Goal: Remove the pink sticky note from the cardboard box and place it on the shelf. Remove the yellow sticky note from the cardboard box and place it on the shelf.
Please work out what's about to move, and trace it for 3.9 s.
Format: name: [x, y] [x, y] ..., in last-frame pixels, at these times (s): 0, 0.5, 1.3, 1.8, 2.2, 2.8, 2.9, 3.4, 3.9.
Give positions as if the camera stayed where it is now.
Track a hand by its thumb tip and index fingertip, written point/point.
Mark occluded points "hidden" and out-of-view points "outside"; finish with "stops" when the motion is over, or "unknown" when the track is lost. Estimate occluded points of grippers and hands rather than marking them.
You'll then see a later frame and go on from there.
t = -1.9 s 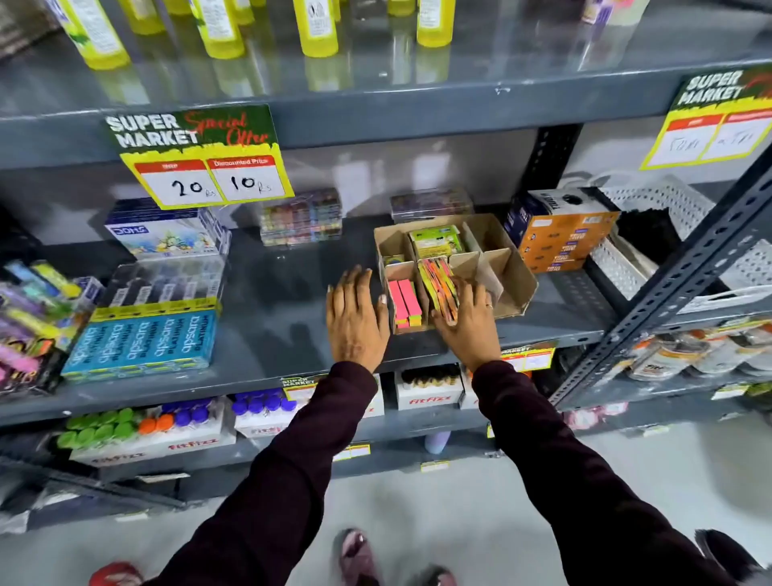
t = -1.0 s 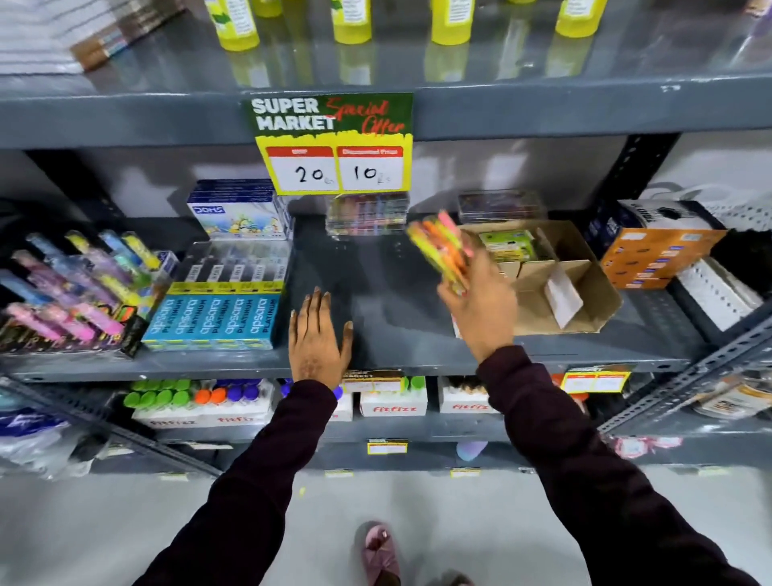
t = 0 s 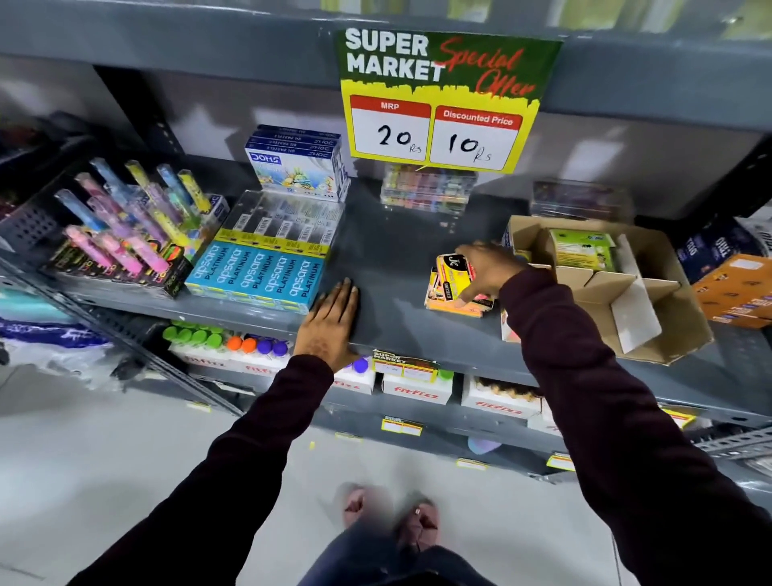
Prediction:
pink sticky note pads: [460, 280] [441, 273] [368, 231] stops
yellow sticky note pads: [449, 285] [420, 262] [443, 276] [456, 284] [438, 273] [430, 236] stops
orange sticky note pads: [456, 301] [456, 301] [456, 301] [456, 301] [456, 301] [456, 301] [456, 301] [434, 278] [387, 275]
right hand: [458, 306]/[462, 256] [435, 268]/[443, 254] [406, 251]/[392, 227] [468, 302]/[470, 260] [439, 252]/[440, 243] [450, 252]/[458, 245] [462, 281]/[471, 262] [443, 272]/[443, 253] [404, 282]/[399, 260]

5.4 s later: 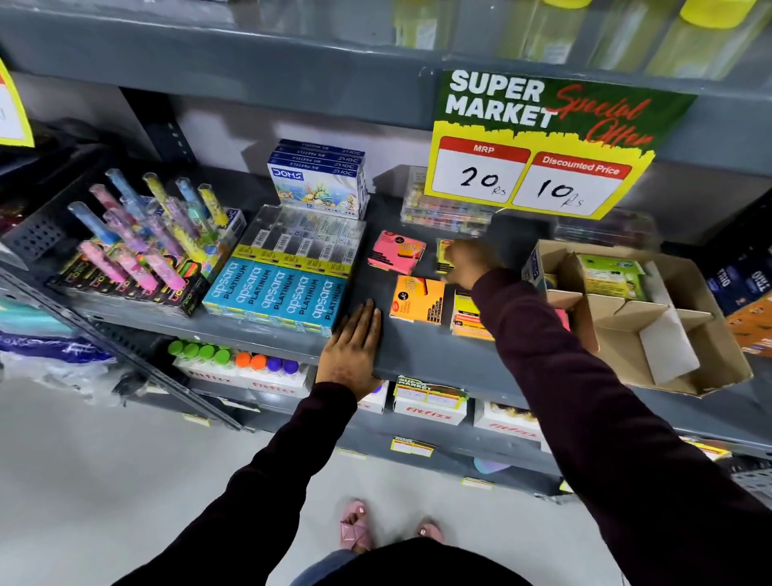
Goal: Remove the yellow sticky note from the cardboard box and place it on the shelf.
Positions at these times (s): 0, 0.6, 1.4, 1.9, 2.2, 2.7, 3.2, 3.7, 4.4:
yellow sticky note pads: [446, 255] [461, 260] stops
right hand: [451, 285]/[461, 275] [481, 331]/[484, 288] [479, 308]/[479, 282] [440, 311]/[421, 298] [438, 310]/[417, 294] [429, 320]/[413, 303] [470, 322]/[481, 295] [495, 234]/[489, 226] [459, 283]/[470, 235]

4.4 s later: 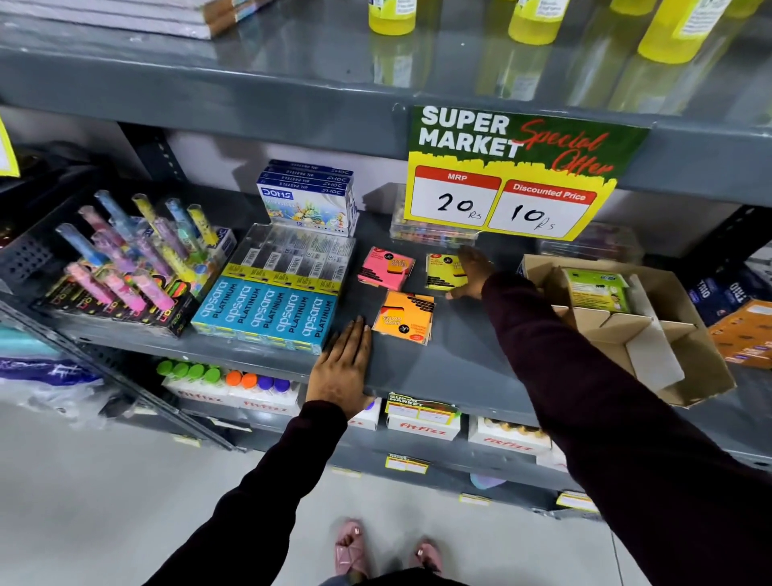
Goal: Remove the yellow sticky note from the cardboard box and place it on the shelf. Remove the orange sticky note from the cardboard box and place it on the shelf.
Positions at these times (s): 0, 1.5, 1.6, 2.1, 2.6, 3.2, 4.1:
yellow sticky note pads: [446, 272] [603, 366] [602, 367] [599, 367] [599, 367] [599, 367] hidden
orange sticky note pads: [404, 317] [404, 317] [404, 317] [404, 317] [404, 317] [407, 325] [602, 354]
right hand: [447, 298]/[457, 251] [580, 376]/[615, 380] [584, 388]/[616, 384] [608, 359]/[626, 340] [413, 350]/[434, 297] [417, 353]/[428, 303] [575, 364]/[624, 369]

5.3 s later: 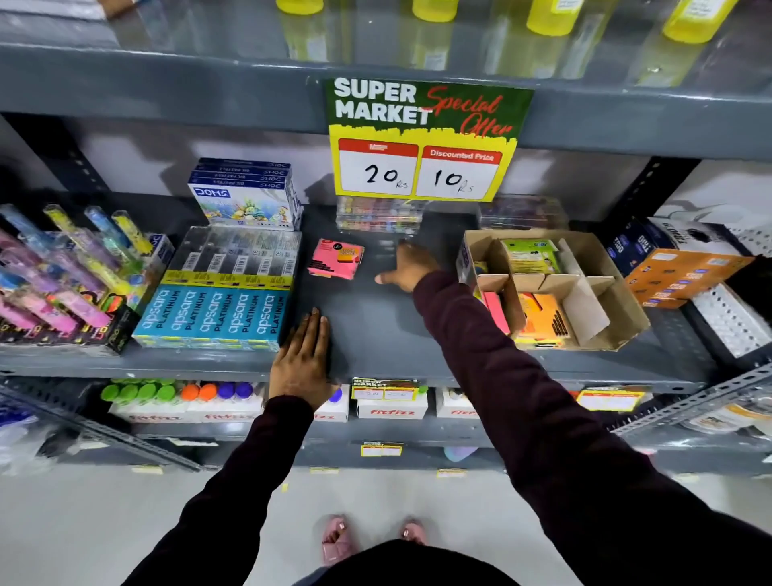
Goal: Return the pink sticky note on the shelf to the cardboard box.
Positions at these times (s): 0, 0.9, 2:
pink sticky note pads: [337, 259] [367, 269] [539, 302]
right hand: [375, 276]/[400, 246] [370, 290]/[394, 271] [533, 317]/[571, 316]

